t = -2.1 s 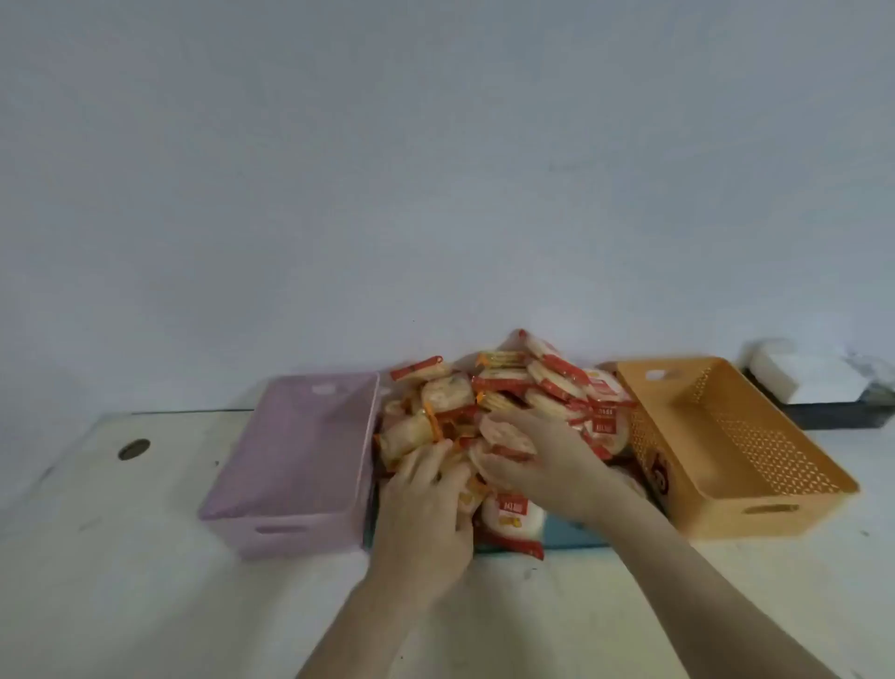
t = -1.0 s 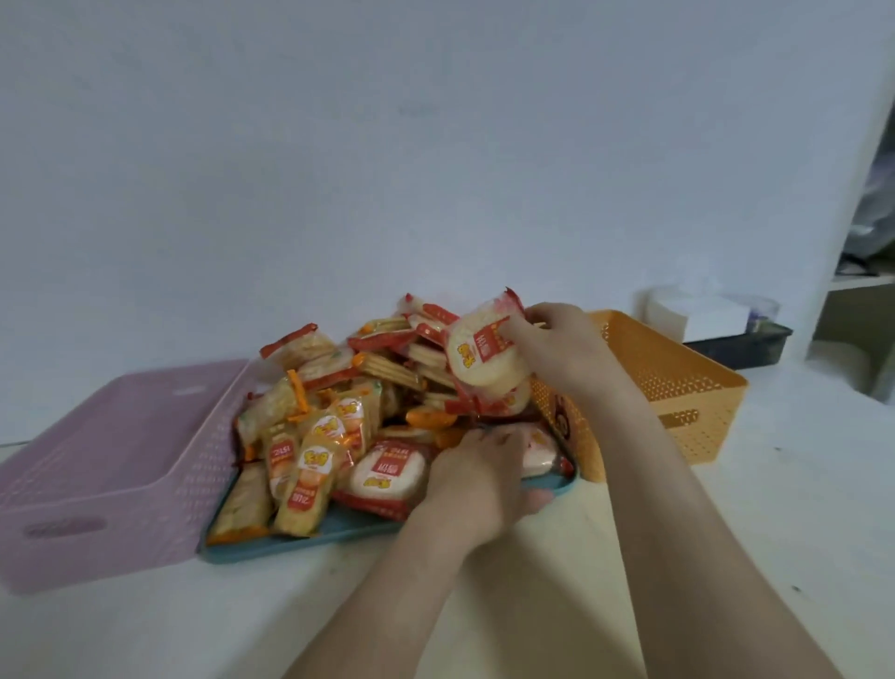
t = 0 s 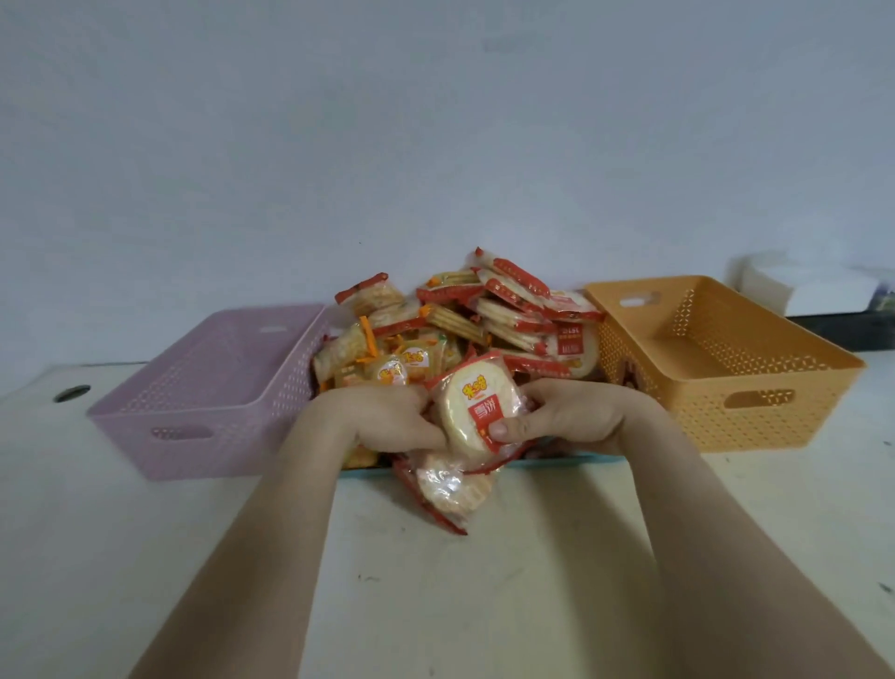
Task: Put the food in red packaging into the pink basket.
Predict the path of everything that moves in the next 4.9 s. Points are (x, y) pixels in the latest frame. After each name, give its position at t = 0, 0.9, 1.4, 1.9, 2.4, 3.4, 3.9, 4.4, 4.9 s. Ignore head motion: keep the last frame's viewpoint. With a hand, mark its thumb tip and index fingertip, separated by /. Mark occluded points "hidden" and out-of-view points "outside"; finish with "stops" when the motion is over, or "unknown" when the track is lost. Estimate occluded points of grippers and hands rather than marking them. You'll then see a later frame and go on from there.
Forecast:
bunch of red cracker packets: (475, 417) (425, 286) (187, 383) stops
red rice cracker packet: (444, 430) (444, 430) (443, 423) (443, 416) (466, 366) (474, 348) (473, 314) (344, 312) (242, 387)
left hand: (457, 444)/(447, 423) (341, 292)/(353, 240) (120, 301)/(108, 238) (422, 418)/(427, 389) (379, 388)/(365, 336) (367, 374)/(368, 316) (333, 308)/(336, 292) (305, 293)/(281, 261) (392, 427)/(378, 373)
right hand: (482, 444)/(474, 431) (404, 291)/(404, 274) (244, 327)/(288, 267) (418, 451)/(430, 424) (441, 386)/(471, 343) (469, 354)/(475, 327) (477, 311)/(471, 284) (420, 278)/(397, 299) (429, 376)/(431, 335)

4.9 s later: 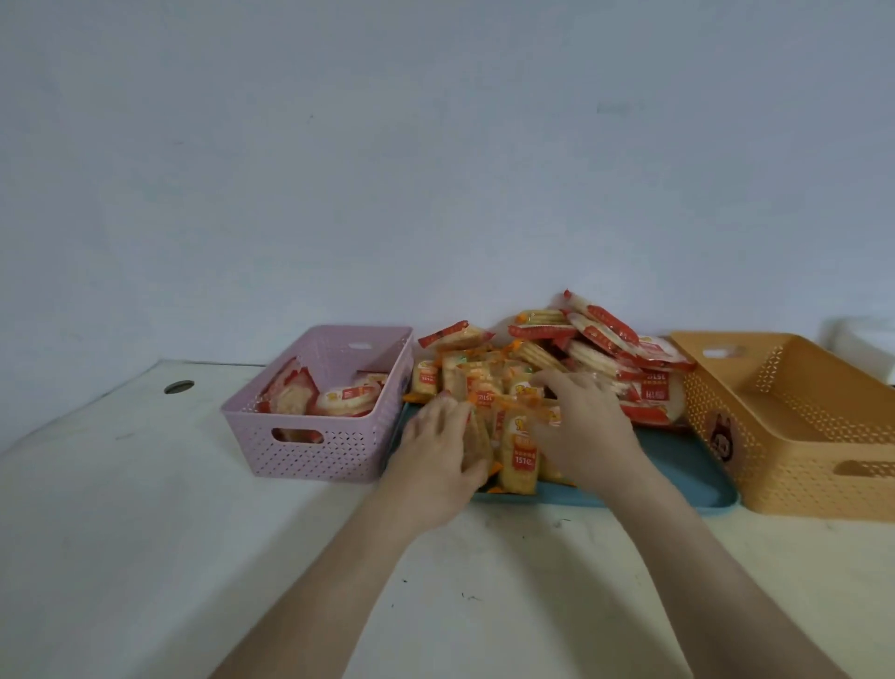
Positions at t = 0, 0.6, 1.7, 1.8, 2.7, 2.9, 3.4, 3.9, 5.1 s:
orange plastic basket: (793, 420) (793, 420) (793, 420) (793, 420) (862, 476) (852, 549) (845, 570) stops
bunch of orange snack packets: (515, 451) (517, 407) (871, 287) (799, 536) stops
bunch of orange snack packets: hidden hidden (511, 441) (511, 441) (511, 441) (511, 441) (511, 441) (517, 413) (710, 286)
left hand: (487, 453)/(473, 400) (542, 444)/(489, 388) (865, 283)/(770, 237) (815, 312)/(752, 281) (705, 436)/(708, 413) (662, 459)/(681, 445) (483, 470)/(499, 449) (518, 408)/(481, 364) (782, 323)/(729, 212)
right hand: (529, 409)/(529, 369) (527, 416)/(550, 402) (883, 280)/(874, 256) (844, 334)/(854, 311) (762, 570)/(792, 586) (737, 621)/(774, 658) (543, 493)/(566, 427) (525, 405)/(554, 384) (826, 236)/(826, 207)

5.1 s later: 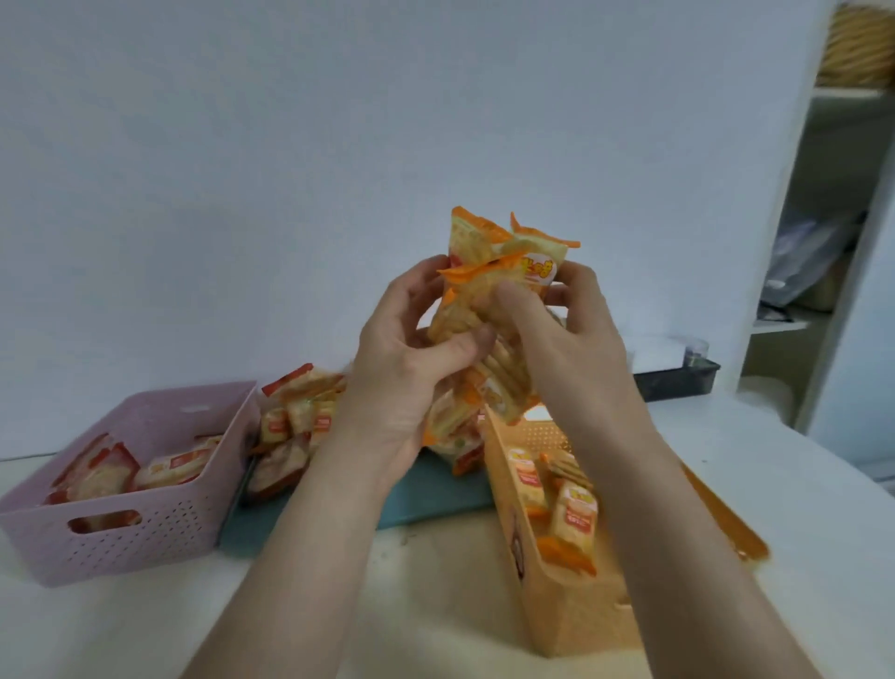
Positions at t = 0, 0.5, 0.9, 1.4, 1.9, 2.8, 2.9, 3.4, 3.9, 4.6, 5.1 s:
orange plastic basket: (601, 525) (601, 525) (674, 519) (617, 529) stops
red rice cracker packet: (277, 472) (277, 472) (277, 472) (277, 472) (277, 472) (277, 472) (277, 472) (274, 469) (250, 341) (187, 421) hidden
bunch of orange snack packets: (492, 315) (641, 476) stops
stack of red cracker packets: (445, 400) (445, 400) (445, 400) (445, 400) (438, 395) (158, 432) (159, 431) (155, 453) (155, 453) (155, 453) hidden
red rice cracker packet: hidden hidden hidden hidden hidden (347, 393) (347, 393) (347, 393) (351, 392) (321, 393) (168, 464)
left hand: (497, 339)/(464, 263) (543, 443)/(533, 408) (567, 513)/(562, 478) (405, 478)/(407, 455) (422, 418)/(446, 363) (154, 441)/(114, 390) (157, 470)/(170, 425) (223, 475)/(253, 445) (266, 414)/(262, 348) (304, 426)/(310, 370) (197, 526)/(170, 450)
right hand: (500, 280)/(516, 258) (660, 419)/(668, 390) (559, 486)/(529, 468) (430, 488)/(442, 409) (444, 450)/(453, 382) (235, 442)/(213, 367) (268, 461)/(258, 400) (302, 498)/(294, 454) (336, 431)/(330, 389) (337, 402)/(313, 386) (193, 477)/(211, 504)

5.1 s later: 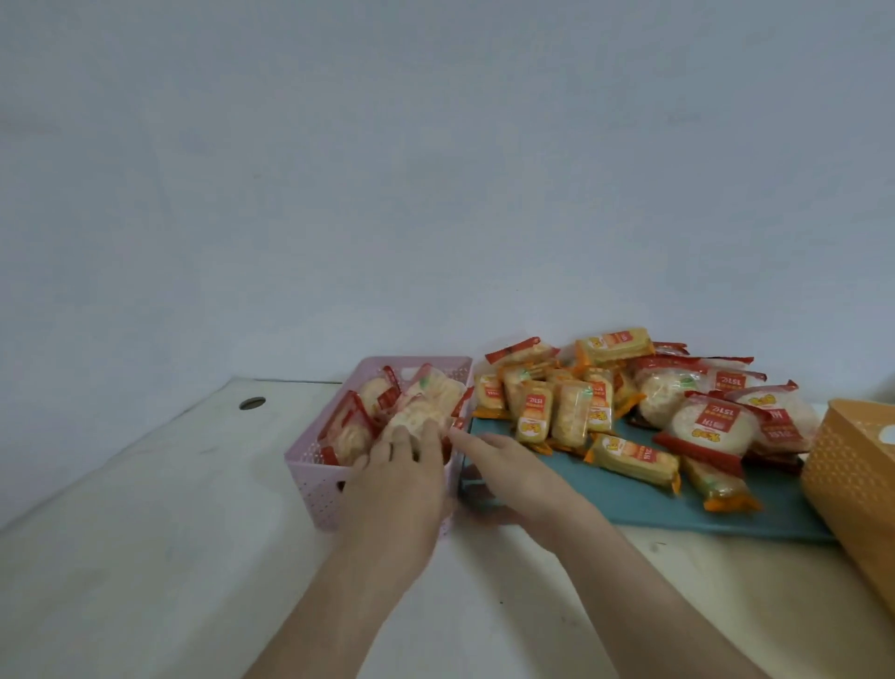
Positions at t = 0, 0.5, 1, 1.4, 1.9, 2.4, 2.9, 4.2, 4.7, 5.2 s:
pink plastic basket: (380, 441) (357, 473) (564, 535) (585, 552) stops
red rice cracker packet: (420, 413) (377, 453) (377, 453) (600, 522) (603, 544) (602, 506) (635, 491) (664, 622) stops
red rice cracker packet: hidden hidden (523, 469) (523, 469) (530, 461) (528, 452) (544, 574) (524, 609) stops
red rice cracker packet: hidden hidden hidden hidden hidden hidden hidden (592, 514) (545, 544) (525, 490)
red rice cracker packet: hidden hidden hidden hidden hidden hidden hidden hidden (600, 507) (628, 505)
left hand: (445, 476)/(424, 402) (291, 466)/(298, 462) (451, 540)/(452, 510) (522, 523)/(528, 516) (535, 568)/(527, 481) (529, 471)/(509, 426) (520, 593)/(516, 565) (567, 493)/(575, 459) (547, 553)/(559, 518) (530, 489)/(548, 415)
right hand: (447, 431)/(451, 457) (437, 482)/(421, 455) (691, 551)/(678, 516) (650, 529)/(619, 453) (640, 578)/(636, 565) (637, 525)/(632, 509) (652, 474)/(642, 420) (655, 593)/(709, 609) (582, 530)/(573, 478) (615, 464)/(571, 444)

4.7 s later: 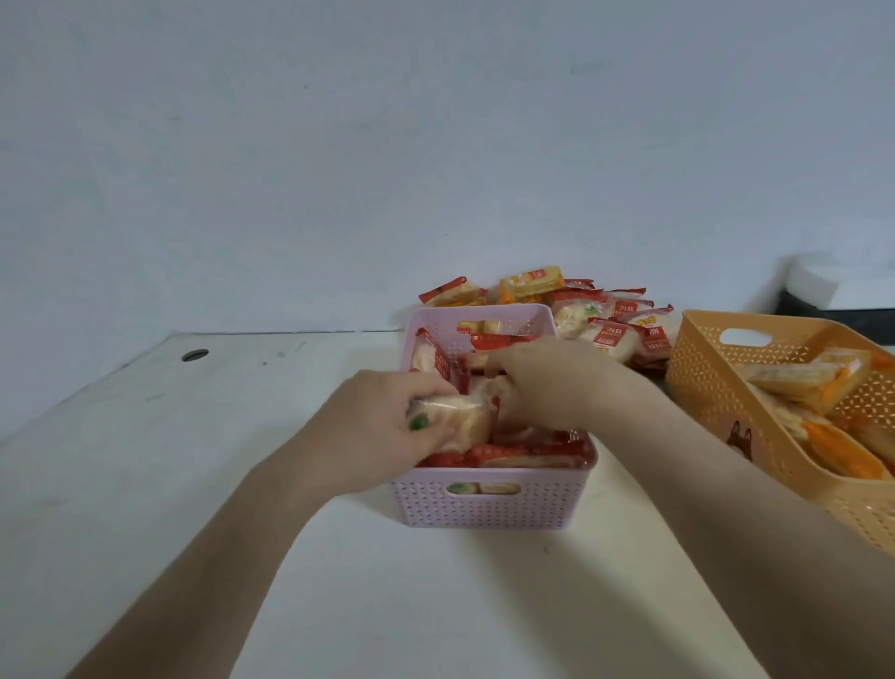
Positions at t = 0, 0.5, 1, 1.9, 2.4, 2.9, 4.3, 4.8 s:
red rice cracker packet: (452, 420) (429, 370) (440, 443) (428, 446) stops
red rice cracker packet: (501, 396) (514, 385) (519, 435) (526, 437) stops
red rice cracker packet: hidden hidden hidden (492, 357) (533, 314) (528, 331) (516, 404) (519, 407)
left hand: (453, 426)/(463, 400) (435, 373)/(443, 310) (462, 395)/(438, 425) (454, 388)/(482, 412) (487, 396)/(485, 388) (500, 430)/(492, 390) (495, 422)/(497, 381) (490, 383)/(462, 424)
right hand: (484, 412)/(481, 377) (504, 354)/(472, 342) (484, 436)/(497, 440) (504, 385)/(501, 362) (541, 318)/(559, 317) (547, 337)/(546, 278) (510, 352)/(501, 318) (494, 370)/(491, 367)

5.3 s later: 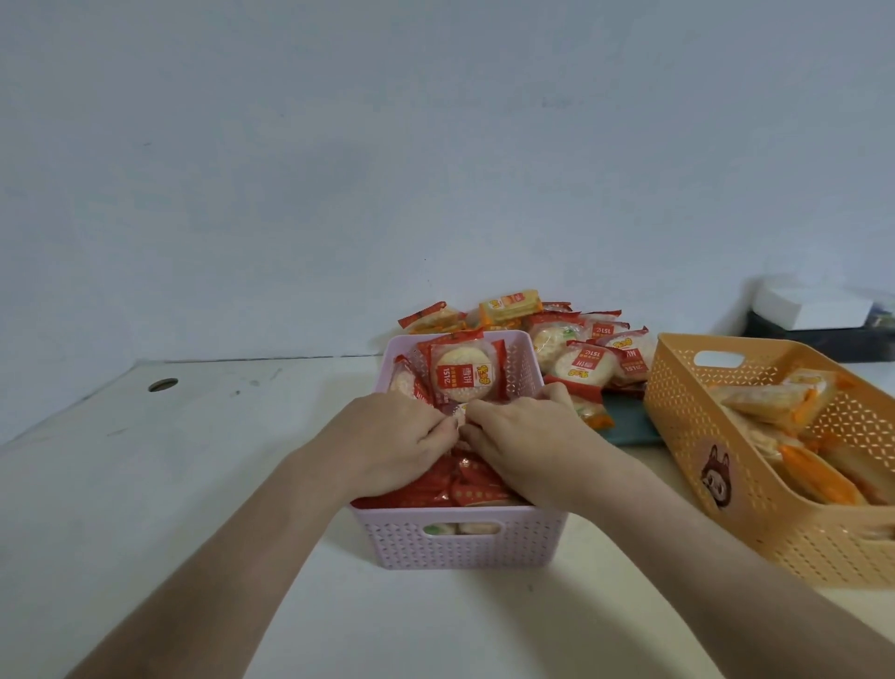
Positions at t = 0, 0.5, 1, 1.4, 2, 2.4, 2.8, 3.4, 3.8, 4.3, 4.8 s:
red rice cracker packet: (482, 455) (500, 446) stops
red rice cracker packet: (407, 381) (403, 404) (406, 390) (404, 372) (425, 429) (430, 447) hidden hidden hidden (400, 432) (400, 432)
red rice cracker packet: (464, 371) (448, 372) (453, 367) (463, 378) (450, 382) (437, 380) (439, 397) (460, 399) (443, 405) (445, 399) (421, 370)
left hand: (459, 415)/(425, 452) (396, 374)/(376, 375) (400, 388)/(412, 363) (377, 365)/(405, 311) (419, 440)/(451, 411) (450, 419)/(440, 439) (424, 425)/(440, 373) (452, 419)/(458, 414) (460, 426)/(435, 417) (417, 376)/(419, 398) (399, 339)/(409, 329)
right hand: (465, 417)/(475, 430) (476, 353)/(465, 330) (477, 342)/(478, 330) (471, 346)/(472, 336) (461, 357)/(463, 350) (429, 355)/(416, 358) (424, 402)/(411, 385) (459, 429)/(458, 433) (455, 419)/(465, 429) (475, 386)/(459, 375) (431, 329)/(437, 333)

